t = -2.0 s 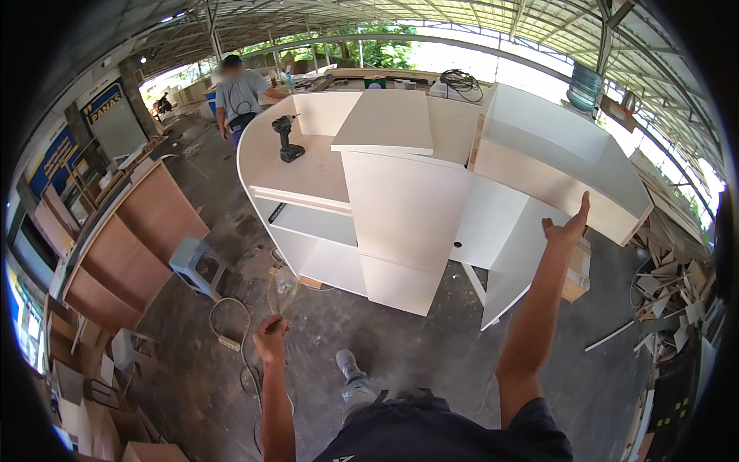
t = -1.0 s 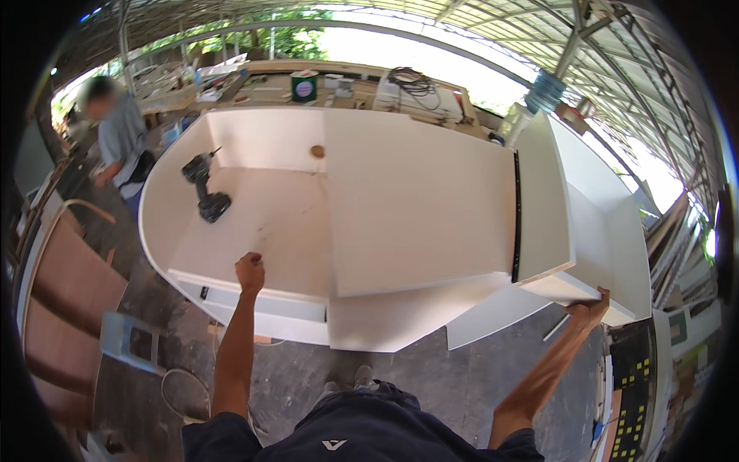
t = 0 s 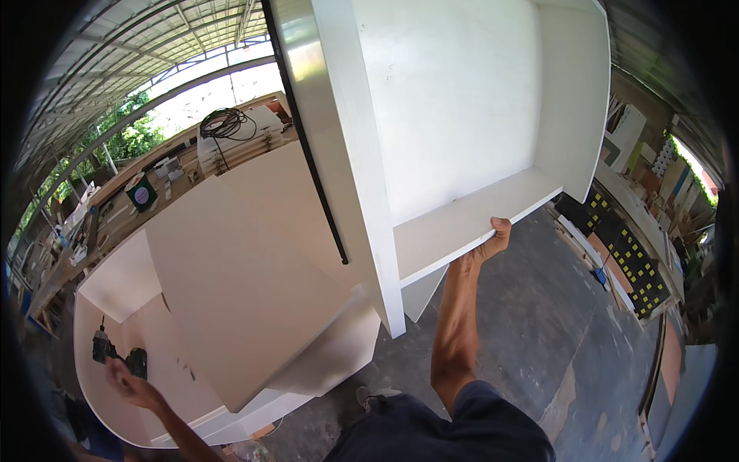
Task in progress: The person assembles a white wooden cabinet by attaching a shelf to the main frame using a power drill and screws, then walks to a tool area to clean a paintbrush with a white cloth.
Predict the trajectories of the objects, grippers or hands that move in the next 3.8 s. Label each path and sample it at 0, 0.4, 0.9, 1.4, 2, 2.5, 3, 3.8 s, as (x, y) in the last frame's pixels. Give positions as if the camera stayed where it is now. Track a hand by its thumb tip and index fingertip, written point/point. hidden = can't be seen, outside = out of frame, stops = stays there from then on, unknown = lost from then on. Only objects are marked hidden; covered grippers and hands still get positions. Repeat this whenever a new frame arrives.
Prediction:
white wooden drawer with black slide rail: (445, 121) (445, 109) (485, 106) (414, 118) (387, 132) (424, 132) stops
left hand: (114, 365)/(107, 360) outside (513, 93)/(494, 73) (396, 97)/(356, 72) (309, 110)/(289, 96) (345, 109)/(305, 90) (359, 402)/(353, 390) (204, 368)/(199, 368)
right hand: (493, 220)/(489, 193) (488, 222)/(481, 188) (487, 182)/(475, 175) (440, 193)/(428, 202) (425, 204)/(425, 227) (460, 204)/(456, 220) (432, 287)/(432, 284) (397, 377)/(397, 377)

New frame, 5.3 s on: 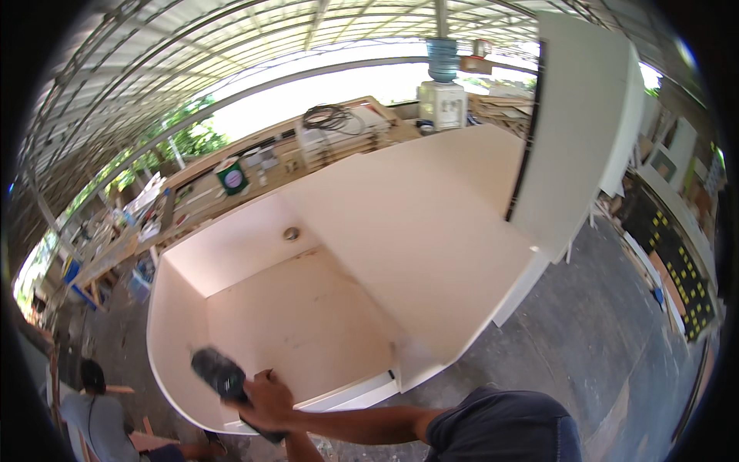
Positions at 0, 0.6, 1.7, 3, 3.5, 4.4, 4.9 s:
black and green cordless drill: (237, 390) (527, 418) (615, 317) (575, 156) (572, 158) (557, 157) (558, 161)
small metal screw: hidden hidden hidden (560, 197) (552, 206) (524, 217) (527, 219)
left hand: (273, 373)/(269, 370) (243, 331)/(243, 334) (433, 224)/(432, 216) (543, 206)/(535, 203) (534, 214)/(528, 210) (509, 228)/(504, 224) (512, 230)/(506, 224)
right hand: (232, 405)/(239, 387) (505, 449)/(482, 426) (602, 338)/(601, 320) (579, 169)/(571, 153) (573, 174)/(568, 159) (552, 183)/(539, 177) (552, 183)/(541, 178)

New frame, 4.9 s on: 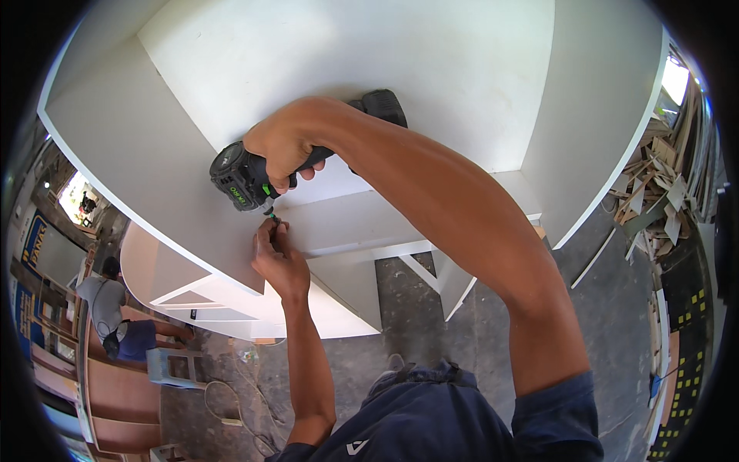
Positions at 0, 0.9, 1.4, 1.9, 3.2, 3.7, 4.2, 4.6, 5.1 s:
black and green cordless drill: (294, 156) (302, 156) (304, 154) (303, 160) (427, 212) (463, 202) (573, 202) (588, 208) (579, 207)
small metal screw: hidden hidden hidden hidden hidden hidden (477, 186) (509, 176) (519, 178)
left hand: (279, 230)/(276, 221) (286, 225)/(279, 222) (288, 224)/(281, 220) (289, 228)/(283, 224) (206, 240)/(202, 226) (125, 310)/(121, 301) (474, 187)/(478, 186) (504, 180)/(510, 178) (512, 183)/(520, 180)
right hand: (289, 188)/(292, 177) (295, 186)/(299, 171) (295, 187)/(301, 173) (296, 190)/(303, 179) (441, 256)/(412, 175) (476, 249)/(477, 159) (547, 186)/(567, 170) (552, 185)/(574, 179) (546, 184)/(570, 180)

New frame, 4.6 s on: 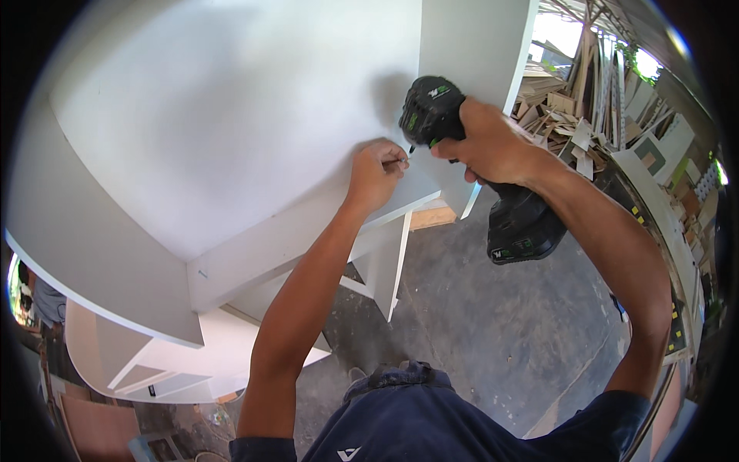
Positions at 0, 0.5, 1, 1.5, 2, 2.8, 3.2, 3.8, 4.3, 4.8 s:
black and green cordless drill: (479, 162) (471, 163) (472, 157) (473, 152) (469, 152) (471, 147) (471, 149) (464, 151) (438, 217) (428, 255)
left hand: (396, 166)/(401, 162) (404, 167)/(411, 162) (406, 164)/(417, 162) (407, 165)/(416, 163) (412, 168)/(409, 168) (414, 166)/(410, 167) (413, 169)/(411, 170) (408, 172)/(406, 159) (276, 397)/(267, 378) (130, 285)/(126, 277)
right hand: (438, 151)/(459, 141) (432, 153)/(456, 143) (430, 146)/(445, 137) (432, 143)/(442, 140) (427, 144)/(436, 139) (429, 142)/(441, 135) (428, 143)/(440, 138) (423, 147)/(435, 145) (435, 230)/(426, 158) (425, 265)/(408, 219)

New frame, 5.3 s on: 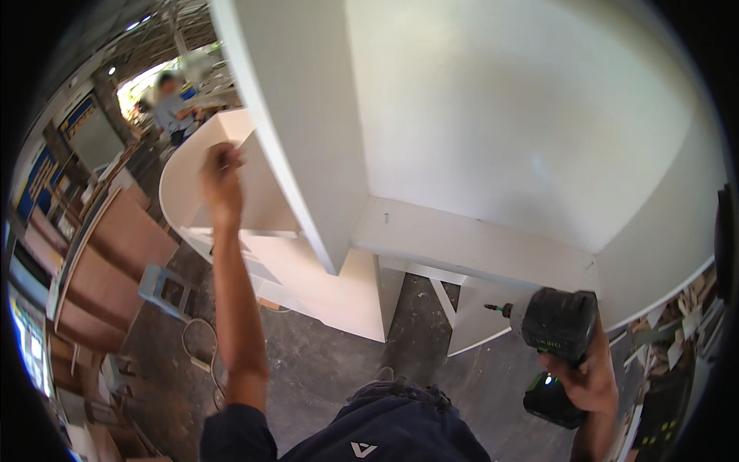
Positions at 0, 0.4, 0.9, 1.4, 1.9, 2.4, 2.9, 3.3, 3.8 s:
black and green cordless drill: (558, 352) (594, 282) (576, 229) (577, 226) (579, 226) (578, 212) (580, 215) (578, 212) (575, 212)
small metal screw: (355, 200) (431, 239) (493, 229) (498, 233) (501, 231) (502, 235) stops
left hand: (237, 154)/(237, 151) (428, 244)/(430, 238) (490, 234)/(490, 232) (491, 235)/(495, 230) (493, 236)/(496, 232) (495, 238)/(496, 234) stops
right hand: (547, 358)/(566, 311) (579, 295)/(592, 213) (553, 233)/(560, 210) (559, 233)/(562, 209) (558, 228)/(564, 213) (561, 227)/(563, 217) (563, 227)/(563, 219) (563, 228)/(562, 220) (562, 225)/(564, 214)

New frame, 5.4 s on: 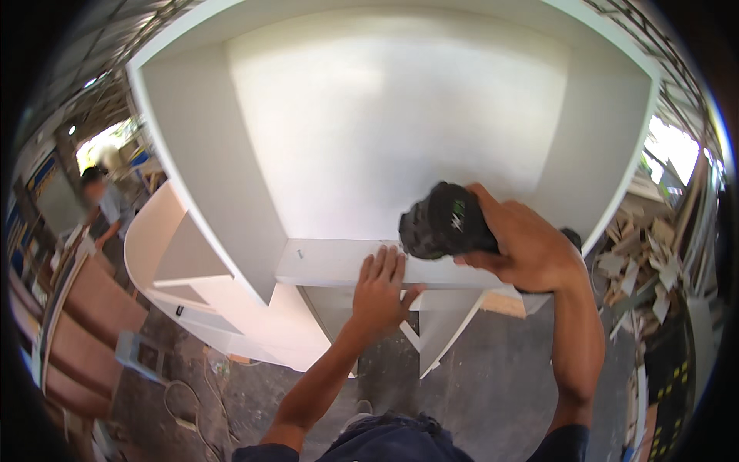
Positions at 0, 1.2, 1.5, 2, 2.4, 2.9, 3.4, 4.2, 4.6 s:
black and green cordless drill: hidden (504, 379) (482, 384) (423, 404) (366, 416) (226, 360) (166, 328) (159, 242) (163, 246)
left hand: (417, 283)/(400, 258) (332, 288)/(338, 277) (297, 286)/(300, 275) (268, 266)/(238, 252) (296, 303)/(278, 282) (238, 351)/(241, 347) (163, 320)/(166, 317) (156, 231)/(160, 227) (158, 232)/(163, 228)
right hand: (463, 255)/(468, 196) (494, 391)/(508, 358) (475, 395)/(484, 368) (409, 410)/(435, 382) (352, 417)/(372, 386) (221, 381)/(224, 340) (178, 344)/(167, 308) (257, 373)/(263, 363) (275, 399)/(284, 395)

